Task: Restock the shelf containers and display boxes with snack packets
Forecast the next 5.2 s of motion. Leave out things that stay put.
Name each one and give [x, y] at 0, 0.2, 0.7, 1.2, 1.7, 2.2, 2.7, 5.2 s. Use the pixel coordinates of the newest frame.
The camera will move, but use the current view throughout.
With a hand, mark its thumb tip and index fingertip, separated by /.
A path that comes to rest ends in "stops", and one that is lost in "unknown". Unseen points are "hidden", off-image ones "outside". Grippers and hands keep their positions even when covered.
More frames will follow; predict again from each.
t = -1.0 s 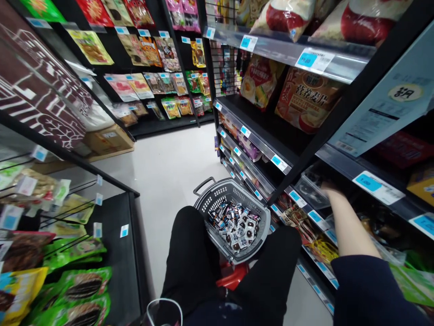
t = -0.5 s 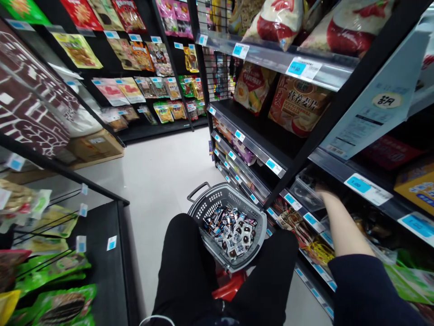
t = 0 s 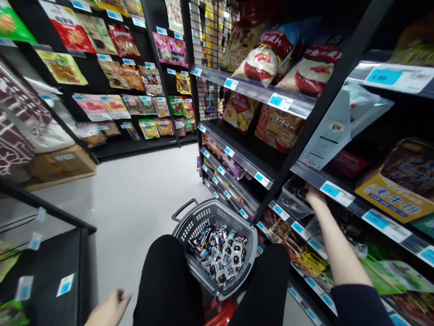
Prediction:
white packet with round dark snack: hidden [302, 198] outside [291, 300] hidden hidden hidden hidden
left hand: [131, 289]/[126, 289] [175, 251]/[162, 243] [201, 275]/[200, 273] [209, 280]/[205, 278] [210, 279]/[208, 276] [211, 278]/[209, 275] [206, 279]/[210, 274] unknown
right hand: [304, 189]/[302, 184] [311, 202]/[312, 194] [303, 314]/[309, 297] [281, 293]/[284, 282] [265, 234]/[262, 229] [299, 198]/[297, 196] unknown

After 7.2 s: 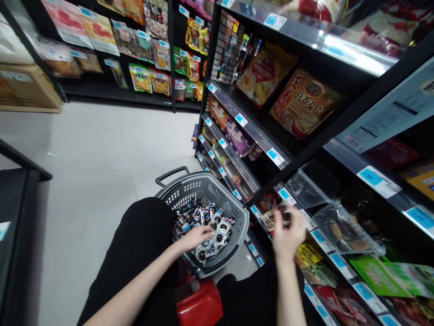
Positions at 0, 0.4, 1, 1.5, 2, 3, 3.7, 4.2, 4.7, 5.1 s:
clear plastic container: [312, 186] [312, 186] [312, 186] [312, 186] [312, 186] [307, 195] [221, 242] [226, 252] [225, 237] [226, 238]
white packet with round dark snack: [285, 217] [218, 244] [222, 245] [225, 241] [225, 240] hidden hidden hidden hidden hidden
white packet with round dark snack: hidden hidden hidden hidden hidden hidden [227, 234] [232, 235] [268, 250] [302, 280]
left hand: [212, 235]/[215, 236] [223, 247]/[226, 242] [223, 240]/[225, 241] [225, 240]/[228, 238] unknown
right hand: [279, 213]/[287, 205] [223, 250]/[225, 239] [224, 251]/[223, 253] [233, 243]/[231, 242] [235, 241]/[233, 238] [318, 197]/[319, 198] [208, 300]/[200, 292] [220, 250]/[216, 238] [276, 248]/[273, 253] [288, 265]/[292, 271]

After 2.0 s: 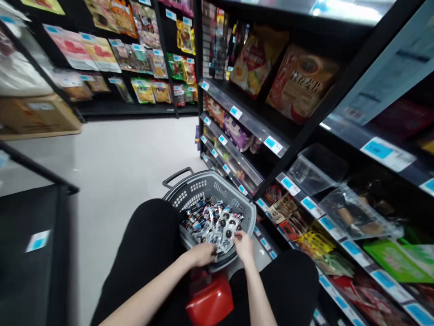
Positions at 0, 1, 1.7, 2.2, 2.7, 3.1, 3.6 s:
clear plastic container: [315, 168] [308, 179] [222, 235] [231, 245] [229, 230] stops
white packet with round dark snack: hidden hidden [227, 226] [234, 227] [266, 240] [301, 269] [287, 250]
right hand: [239, 233]/[238, 231] [319, 180]/[322, 181] [208, 290]/[200, 283] [222, 242]/[218, 231] [274, 237]/[272, 242] [286, 253]/[291, 260] [297, 248]/[296, 251]

